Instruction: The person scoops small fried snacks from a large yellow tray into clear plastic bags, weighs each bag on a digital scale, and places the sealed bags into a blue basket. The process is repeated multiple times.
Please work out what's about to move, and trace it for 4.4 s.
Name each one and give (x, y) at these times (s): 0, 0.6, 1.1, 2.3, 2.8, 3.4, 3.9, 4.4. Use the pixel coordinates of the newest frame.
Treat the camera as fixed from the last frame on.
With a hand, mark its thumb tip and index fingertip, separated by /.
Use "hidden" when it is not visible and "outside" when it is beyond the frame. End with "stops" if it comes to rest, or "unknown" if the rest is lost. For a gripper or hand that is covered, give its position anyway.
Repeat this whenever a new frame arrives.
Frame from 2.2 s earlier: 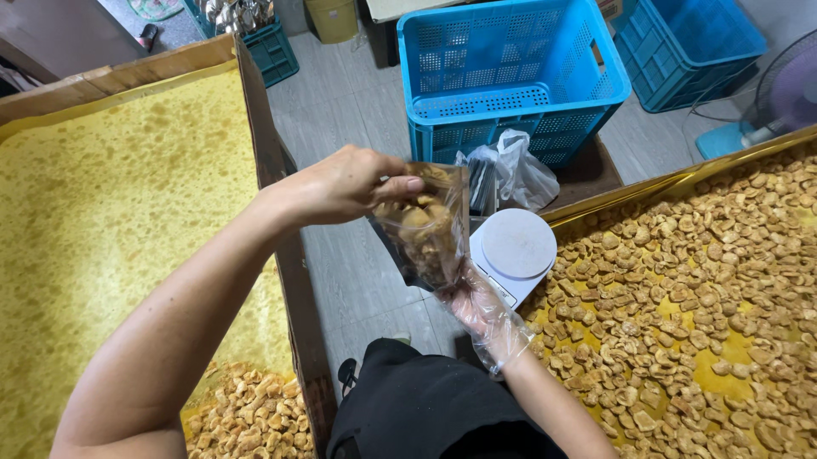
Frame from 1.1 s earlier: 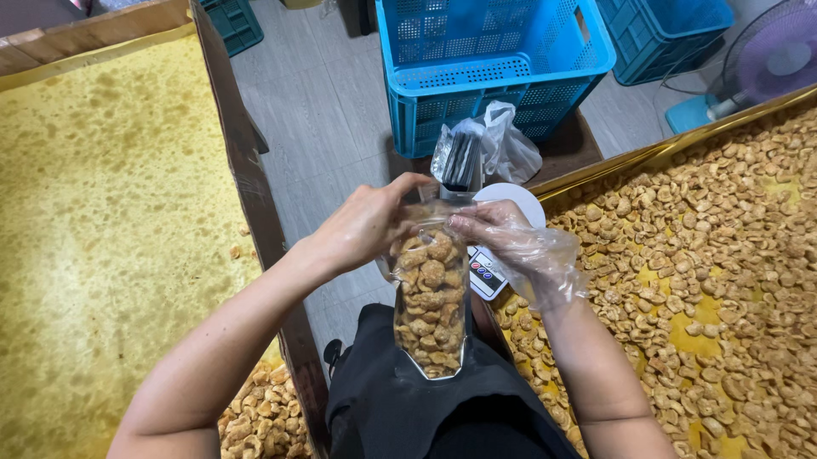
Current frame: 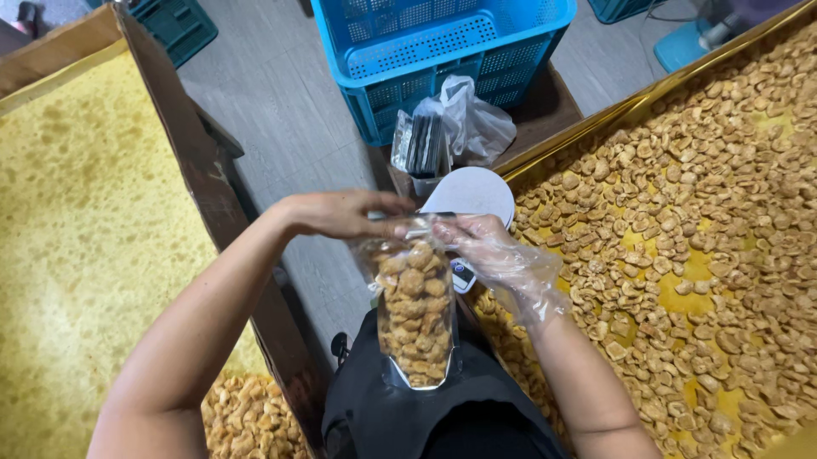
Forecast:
clear plastic snack bag: (415, 303) (414, 21) (475, 130) (461, 78) hidden hidden hidden hidden
clear plastic snack bag: hidden hidden hidden (408, 197) (376, 197) (236, 367) outside outside
left hand: (405, 237)/(411, 206) (396, 52)/(411, 17) (480, 145)/(493, 124) (411, 198)/(407, 205) (357, 211)/(359, 210) (283, 389)/(277, 395) outside outside
right hand: (441, 230)/(429, 231) (506, 168)/(502, 161) (506, 192)/(507, 194) (481, 164)/(472, 164) (413, 178)/(405, 178) (265, 384)/(266, 382) outside outside

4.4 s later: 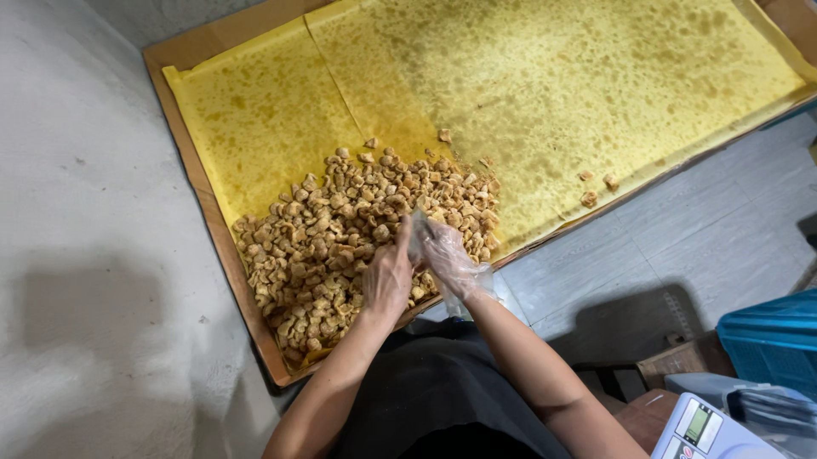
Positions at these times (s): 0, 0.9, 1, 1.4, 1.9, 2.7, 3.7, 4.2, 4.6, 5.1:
clear plastic snack bag: (417, 235) (384, 238) (387, 238) (380, 236) (408, 225) (303, 180) (291, 225) (350, 199) (369, 193) (364, 198)
handful of fried snacks: hidden hidden hidden hidden hidden hidden (377, 212) (383, 141) (358, 150) hidden
left hand: (400, 248)/(398, 213) (321, 237)/(320, 232) (329, 233)/(327, 235) (331, 225)/(333, 220) (336, 223)/(347, 224) (286, 193)/(293, 155) (279, 247)/(278, 208) (355, 216)/(346, 182) (385, 209)/(345, 173) (370, 194)/(361, 174)
right hand: (417, 232)/(414, 237) (437, 238)/(441, 239) (442, 236)/(443, 244) (416, 242)/(416, 248) (464, 219)/(454, 217) (378, 186)/(394, 137) (375, 237)/(370, 213) (380, 153)/(378, 135) (369, 154)/(371, 141) (372, 174)/(360, 157)

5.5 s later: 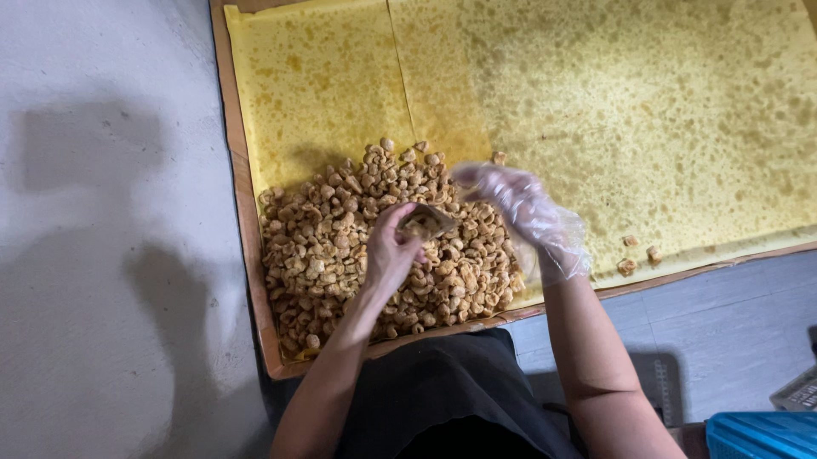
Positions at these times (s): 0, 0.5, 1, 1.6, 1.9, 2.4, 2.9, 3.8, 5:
clear plastic snack bag: (425, 223) (350, 247) (346, 258) (409, 237) (441, 226) (444, 224) (411, 254) (375, 262) (431, 244)
handful of fried snacks: hidden hidden (429, 258) (478, 210) (473, 209) hidden hidden hidden hidden
left hand: (420, 235)/(411, 200) (341, 260)/(335, 221) (335, 273)/(332, 233) (401, 261)/(400, 212) (451, 247)/(433, 202) (440, 242)/(438, 204) (407, 258)/(403, 218) (362, 275)/(364, 235) (438, 259)/(426, 213)
right hand: (484, 188)/(457, 174) (407, 296)/(410, 243) (423, 287)/(410, 253) (489, 211)/(486, 186) (499, 204)/(473, 173) (473, 195)/(467, 177) (510, 206)/(514, 199) (459, 272)/(465, 250) (447, 263)/(431, 217)

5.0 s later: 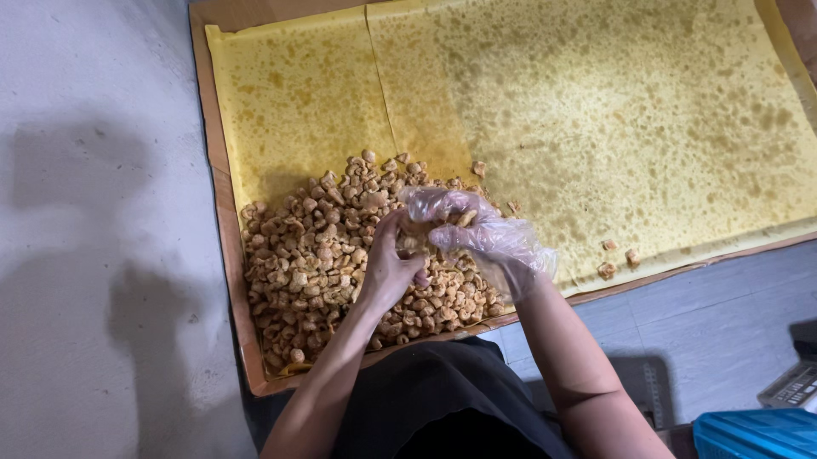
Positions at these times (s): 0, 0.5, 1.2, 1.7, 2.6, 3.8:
clear plastic snack bag: (415, 237) (417, 248) (397, 245) (377, 246) (431, 248) (604, 336)
left hand: (423, 252)/(410, 209) (412, 252)/(416, 221) (384, 257)/(386, 223) (361, 266)/(368, 227) (421, 268)/(422, 229) (577, 328)/(611, 319)
right hand: (430, 243)/(414, 204) (429, 229)/(409, 232) (537, 172)/(522, 171) (524, 261)/(525, 256) (467, 247)/(459, 228) (648, 419)/(649, 406)

